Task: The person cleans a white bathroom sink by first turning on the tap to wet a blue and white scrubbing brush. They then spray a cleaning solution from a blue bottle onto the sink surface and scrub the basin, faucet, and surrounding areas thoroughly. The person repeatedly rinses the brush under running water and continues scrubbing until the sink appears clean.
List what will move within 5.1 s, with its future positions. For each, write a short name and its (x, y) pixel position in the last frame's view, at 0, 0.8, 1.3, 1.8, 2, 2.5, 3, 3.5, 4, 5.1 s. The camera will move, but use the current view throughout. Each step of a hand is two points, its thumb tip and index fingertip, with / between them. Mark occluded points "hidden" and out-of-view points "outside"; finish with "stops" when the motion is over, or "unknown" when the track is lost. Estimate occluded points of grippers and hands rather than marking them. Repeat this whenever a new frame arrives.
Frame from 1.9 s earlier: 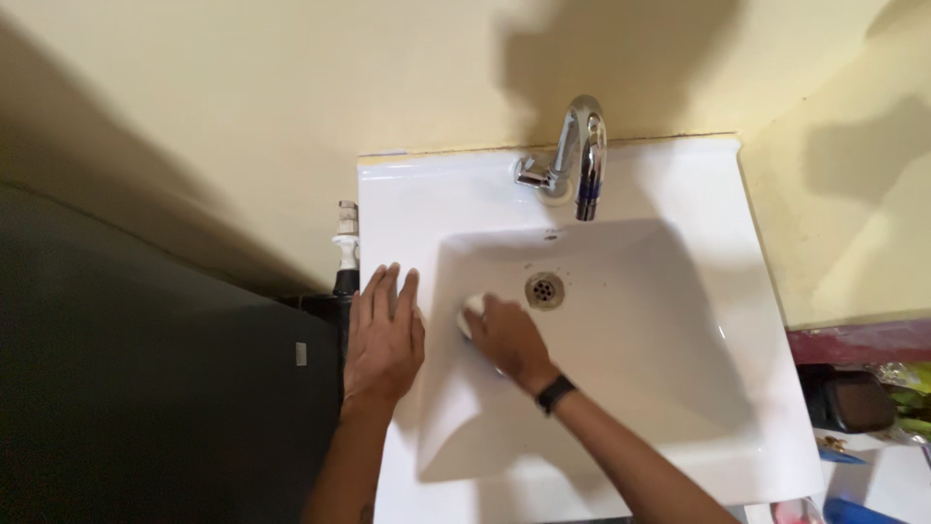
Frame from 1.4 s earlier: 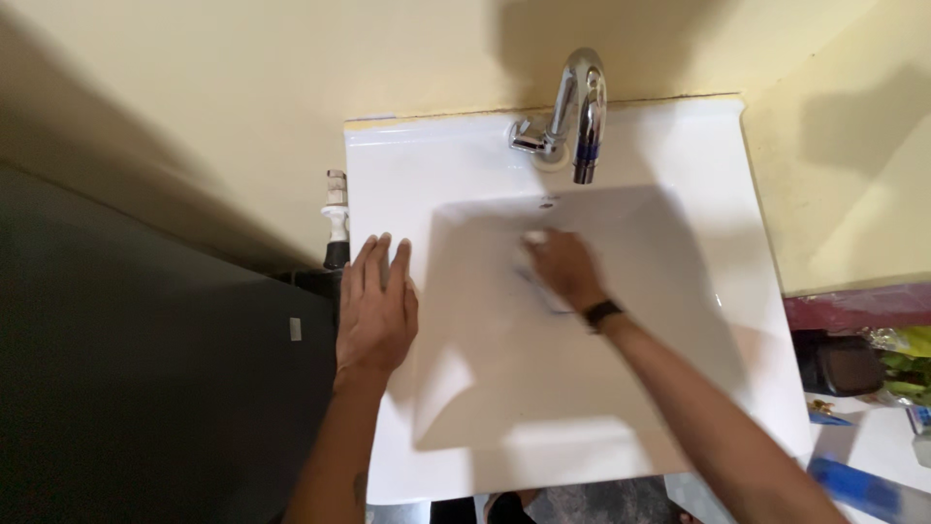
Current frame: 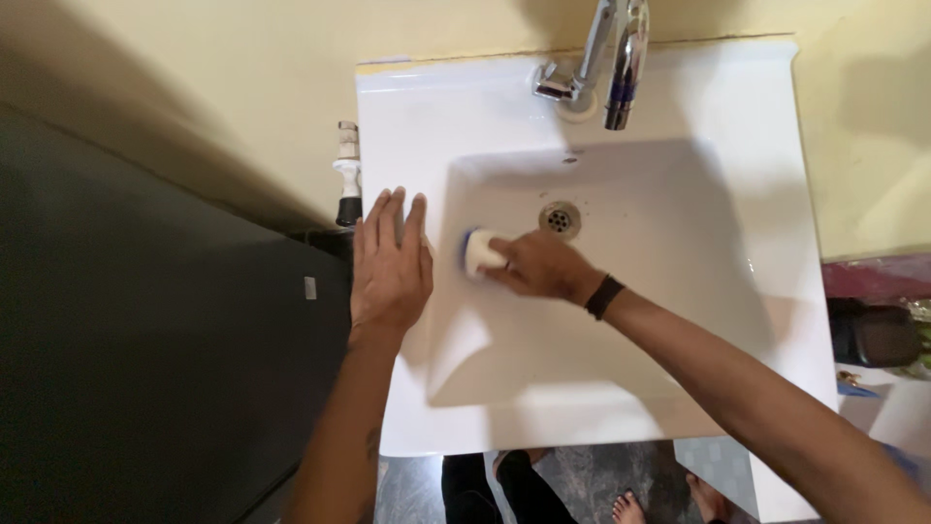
blue and white scrubbing brush: (496, 256) (508, 344) (665, 326) (500, 365) (585, 339) (584, 346) (606, 345) (516, 380) (657, 355) (514, 379)
right hand: (485, 281)/(502, 266) (486, 343)/(506, 329) (595, 319)/(606, 308) (470, 359)/(481, 348) (540, 332)/(556, 322) (537, 336)/(549, 321) (553, 333)/(566, 318) (471, 362)/(474, 350) (599, 336)/(611, 329) (465, 361)/(477, 348)

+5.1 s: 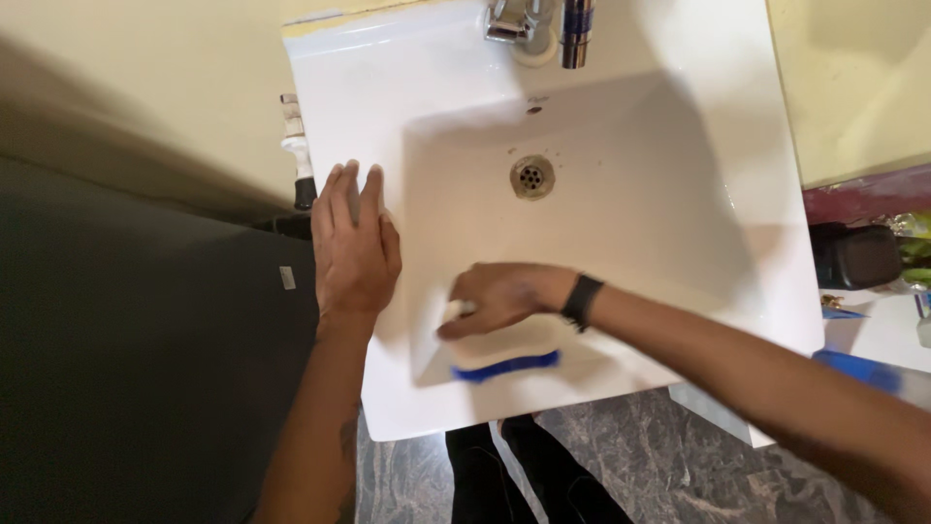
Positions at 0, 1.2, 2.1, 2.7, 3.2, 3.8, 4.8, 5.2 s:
blue and white scrubbing brush: (500, 345) (687, 291) (463, 319) (451, 182) (445, 341) (455, 237) (518, 293) (582, 184)
left hand: (382, 216)/(374, 170) (382, 219)/(371, 171) (373, 223)/(372, 171) (367, 218)/(375, 172) stops
right hand: (448, 333)/(460, 318) (614, 279)/(628, 262) (449, 348)/(482, 334) (439, 205)/(446, 194) (444, 372)/(452, 345) (449, 268)/(469, 251) (502, 312)/(529, 297) (548, 202)/(571, 194)

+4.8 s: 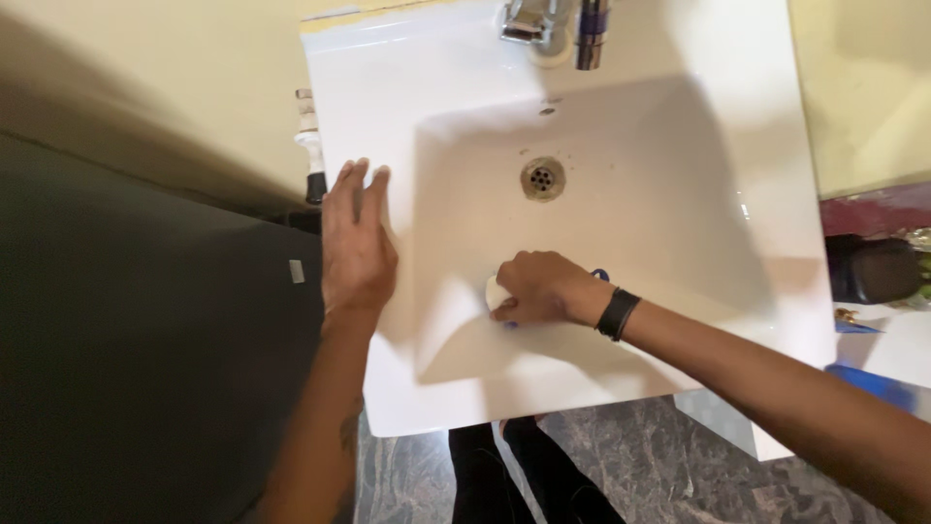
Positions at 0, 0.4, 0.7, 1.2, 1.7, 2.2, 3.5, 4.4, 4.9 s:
blue and white scrubbing brush: (521, 294) (588, 186) (536, 222) (511, 231) (578, 261) (609, 156) (487, 318) (555, 302) (604, 268)
right hand: (504, 312)/(532, 298) (554, 204)/(577, 196) (508, 218)/(531, 202) (485, 242)/(514, 234) (543, 252)/(573, 238) (552, 189)/(574, 181) (463, 312)/(495, 297) (523, 321)/(542, 299) (577, 266)/(615, 265)

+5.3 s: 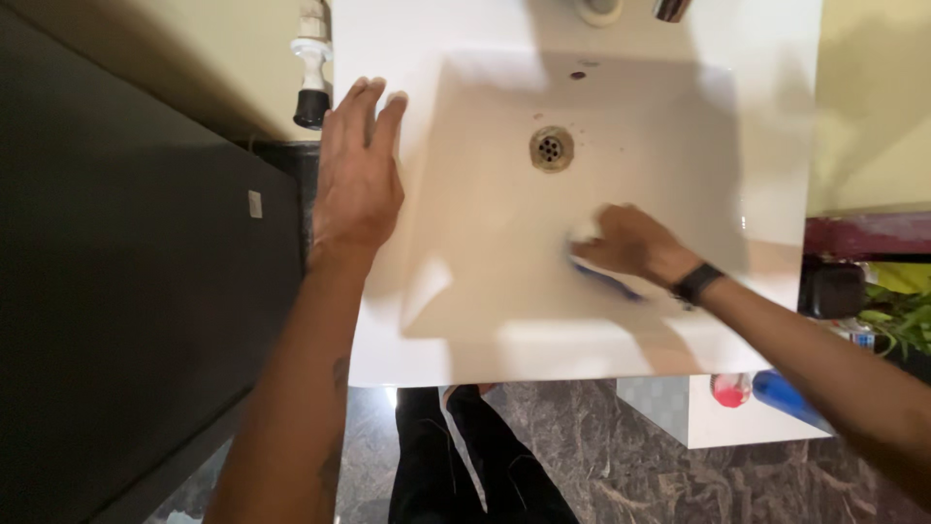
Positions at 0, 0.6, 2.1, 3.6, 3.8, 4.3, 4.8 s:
blue and white scrubbing brush: (605, 262) (483, 285) (482, 320) (786, 287) (775, 118) (771, 214) (750, 105)
left hand: (380, 150)/(401, 99) (382, 150)/(401, 96) (381, 160)/(403, 102) (381, 158)/(404, 100) (382, 154)/(403, 98) (415, 141)/(405, 86) (405, 133)/(402, 81)
right hand: (576, 249)/(614, 252) (458, 288)/(484, 262) (450, 332)/(465, 288) (769, 242)/(774, 243) (770, 69)/(805, 96) (753, 159)/(778, 164) (781, 35)/(832, 15)

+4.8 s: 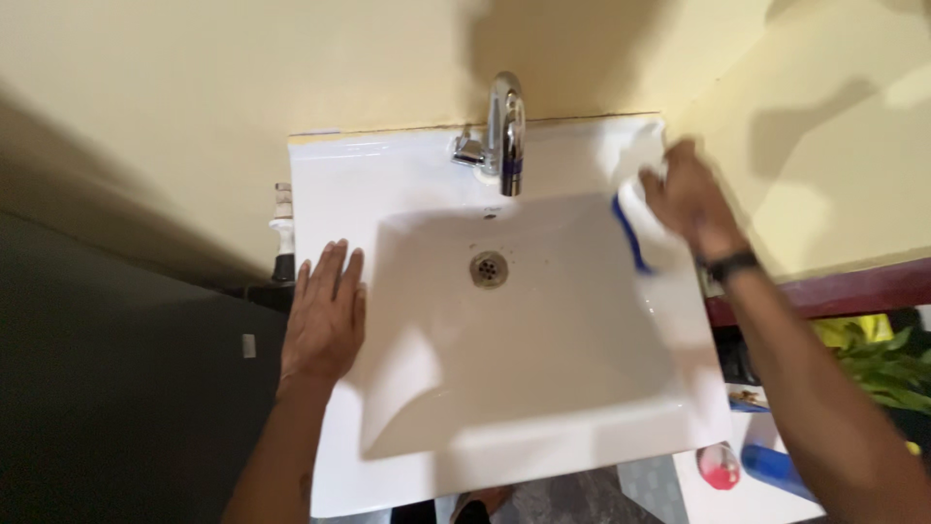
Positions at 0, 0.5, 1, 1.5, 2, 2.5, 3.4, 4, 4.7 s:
blue and white scrubbing brush: (643, 221) (646, 197) (669, 282) (637, 209) (656, 209) (670, 279) (670, 235) (682, 223) (687, 209)
right hand: (646, 172)/(681, 152) (644, 151)/(664, 141) (661, 232)/(680, 219) (634, 163)/(651, 154) (653, 162)/(673, 152) (663, 235)/(679, 220) (666, 189)/(682, 183) (666, 172)/(681, 169) (674, 161)/(693, 153)

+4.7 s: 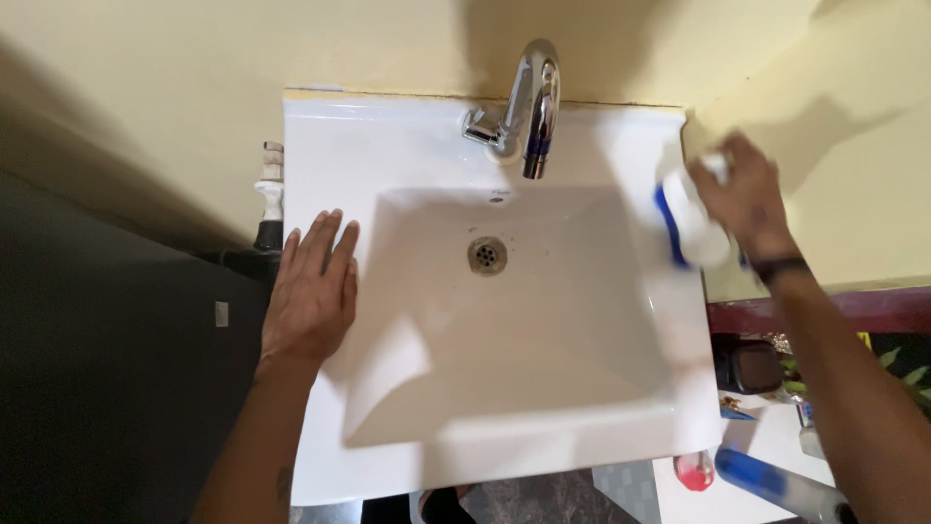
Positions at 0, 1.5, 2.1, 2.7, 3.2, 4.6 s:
blue and white scrubbing brush: (692, 215) (658, 165) (682, 264) (677, 293) (650, 169) (705, 330)
right hand: (685, 165)/(705, 158) (659, 114)/(681, 112) (686, 220)/(709, 217) (673, 239)/(693, 236) (655, 113)/(676, 112) (711, 306)/(741, 284)

